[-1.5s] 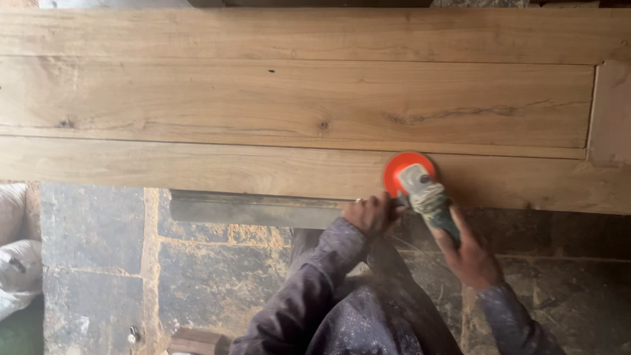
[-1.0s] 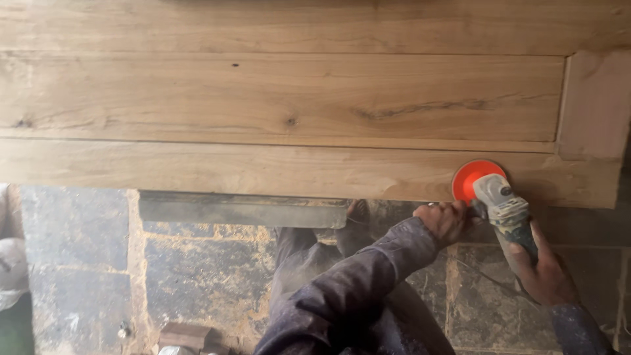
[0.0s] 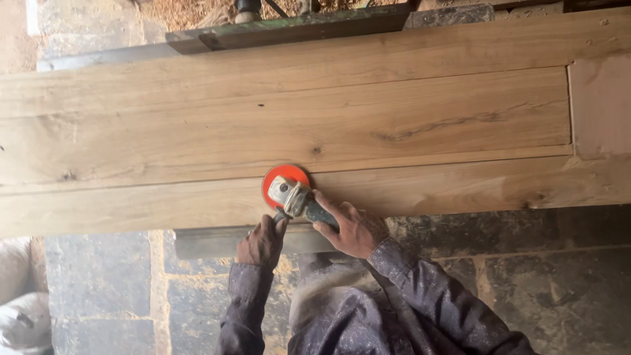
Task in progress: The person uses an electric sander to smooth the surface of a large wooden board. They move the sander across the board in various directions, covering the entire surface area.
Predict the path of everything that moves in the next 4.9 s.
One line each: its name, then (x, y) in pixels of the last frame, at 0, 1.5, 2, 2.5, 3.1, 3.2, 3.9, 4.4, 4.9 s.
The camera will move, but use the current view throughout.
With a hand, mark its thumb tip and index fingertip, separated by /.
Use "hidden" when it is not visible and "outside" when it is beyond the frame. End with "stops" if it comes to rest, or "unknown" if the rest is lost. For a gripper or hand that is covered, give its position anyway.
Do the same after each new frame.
electric sander with orange disc: (296, 198) (620, 172) outside (436, 215) outside outside (577, 197) (491, 207) outside
left hand: (286, 221)/(271, 229) (600, 186)/(569, 180) (595, 196)/(595, 179) (419, 237)/(399, 244) outside/(601, 202) outside/(625, 200) (560, 226)/(531, 232) (478, 238)/(457, 242) outside/(616, 223)
right hand: (312, 224)/(314, 187) outside outside (478, 244)/(477, 205) outside outside outside/(621, 190) (537, 230)/(519, 194) outside

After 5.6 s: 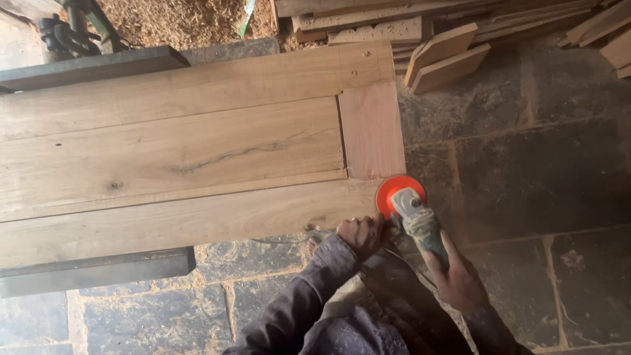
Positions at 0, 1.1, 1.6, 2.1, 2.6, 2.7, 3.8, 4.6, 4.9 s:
electric sander with orange disc: (415, 215) (378, 107) (348, 203) (321, 105) (330, 139) (335, 162) (338, 194) (341, 212) (356, 204)
left hand: (391, 232)/(374, 222) (356, 116)/(339, 110) (298, 218)/(308, 196) (300, 111)/(286, 103) (311, 150)/(296, 140) (311, 169)/(303, 157) (310, 198)/(311, 194) (297, 226)/(307, 204) (304, 242)/(322, 210)
right hand: (428, 255)/(445, 231) (385, 141)/(405, 118) (349, 244)/(369, 224) (324, 136)/(349, 120) (332, 174)/(355, 156) (337, 201)/(360, 182) (340, 234)/(364, 215) (341, 250)/(364, 229) (353, 246)/(377, 229)

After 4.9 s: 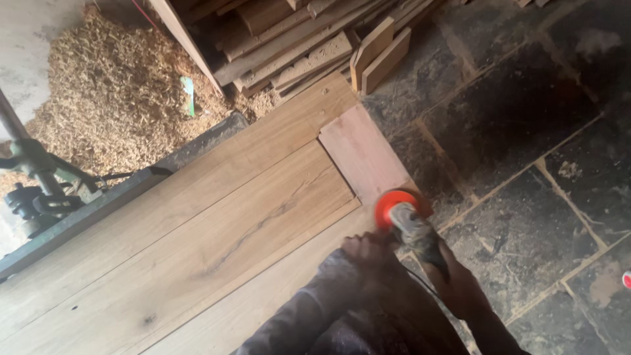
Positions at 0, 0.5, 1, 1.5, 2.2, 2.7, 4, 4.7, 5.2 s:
electric sander with orange disc: (413, 227) (379, 174) (356, 148) (407, 253) (380, 169) (383, 161) (357, 135) (406, 225) (429, 254)
left hand: (384, 285)/(387, 248) (353, 190)/(345, 182) (340, 159)/(324, 155) (365, 297)/(367, 269) (361, 179)/(350, 172) (365, 173)/(351, 162) (338, 151)/(325, 144) (387, 240)/(374, 225) (407, 268)/(390, 256)
right hand: (430, 269)/(442, 241) (394, 214)/(409, 188) (370, 179)/(383, 153) (422, 285)/(432, 260) (394, 203)/(407, 180) (399, 193)/(410, 167) (370, 162)/(383, 139) (419, 265)/(433, 233) (439, 296)/(455, 267)

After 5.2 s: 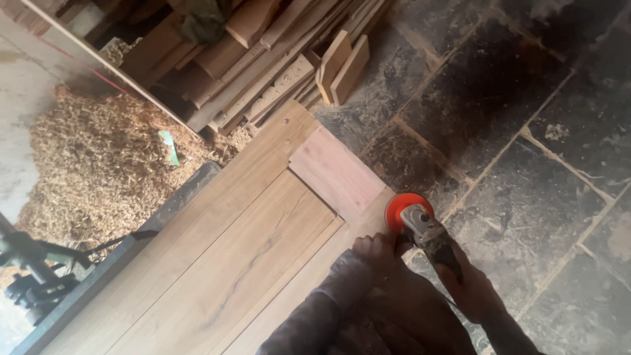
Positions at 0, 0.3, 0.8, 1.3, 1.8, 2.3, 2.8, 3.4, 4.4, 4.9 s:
electric sander with orange disc: (425, 232) (412, 217) (422, 222) (388, 183) (338, 127) (302, 89) (249, 144) (285, 103) (312, 115) (220, 171)
left hand: (407, 250)/(389, 242) (390, 239)/(380, 230) (406, 240)/(388, 233) (373, 200)/(358, 192) (326, 148)/(312, 145) (291, 108)/(278, 111) (244, 164)/(233, 174) (279, 121)/(267, 129) (298, 134)/(281, 137) (220, 195)/(212, 205)
right hand: (442, 270)/(453, 239) (429, 256)/(438, 225) (438, 259)/(450, 227) (405, 213)/(413, 185) (356, 151)/(367, 130) (316, 105)/(328, 83) (277, 156)/(275, 132) (311, 119)/(314, 94) (333, 137)/(341, 115) (244, 184)/(240, 156)

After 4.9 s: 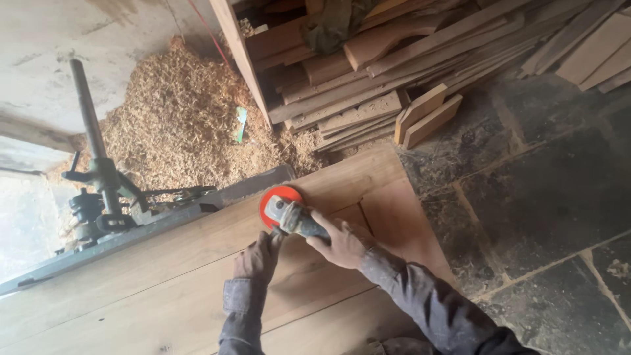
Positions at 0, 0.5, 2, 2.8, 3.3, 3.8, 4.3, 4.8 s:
electric sander with orange disc: (291, 216) (364, 186) (272, 251) (406, 221) (309, 255) (360, 237) (413, 224) (390, 177)
left hand: (282, 238)/(270, 243) (351, 205)/(337, 206) (264, 274)/(252, 281) (392, 241)/(374, 240) (300, 277)/(288, 282) (340, 260)/(329, 253) (394, 243)/(377, 237) (373, 189)/(357, 184)
right hand: (311, 240)/(316, 209) (386, 215)/(393, 187) (294, 276)/(297, 243) (430, 253)/(438, 224) (332, 283)/(335, 249) (383, 265)/(389, 234) (430, 259)/(442, 231) (404, 206)/(419, 181)

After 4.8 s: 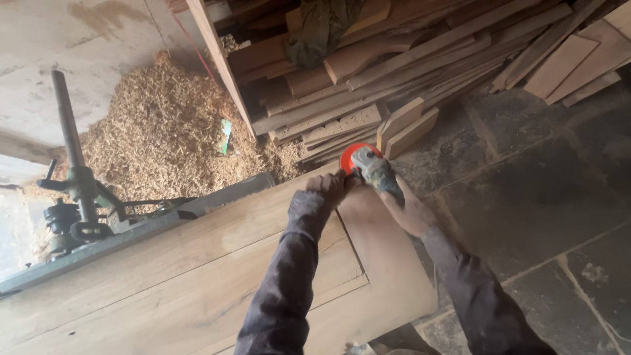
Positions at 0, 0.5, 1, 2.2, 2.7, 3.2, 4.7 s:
electric sander with orange disc: (373, 170) (416, 246) (447, 335) (420, 329) (410, 354) (393, 336) (296, 335)
left hand: (356, 181)/(341, 177) (377, 256)/(386, 249) (420, 350)/(416, 329) (388, 339)/(388, 326) outside outside/(363, 353) outside
right hand: (386, 195)/(400, 173) (431, 283)/(443, 256) outside/(469, 350) outside/(446, 340) outside outside/(428, 343) outside/(326, 333)

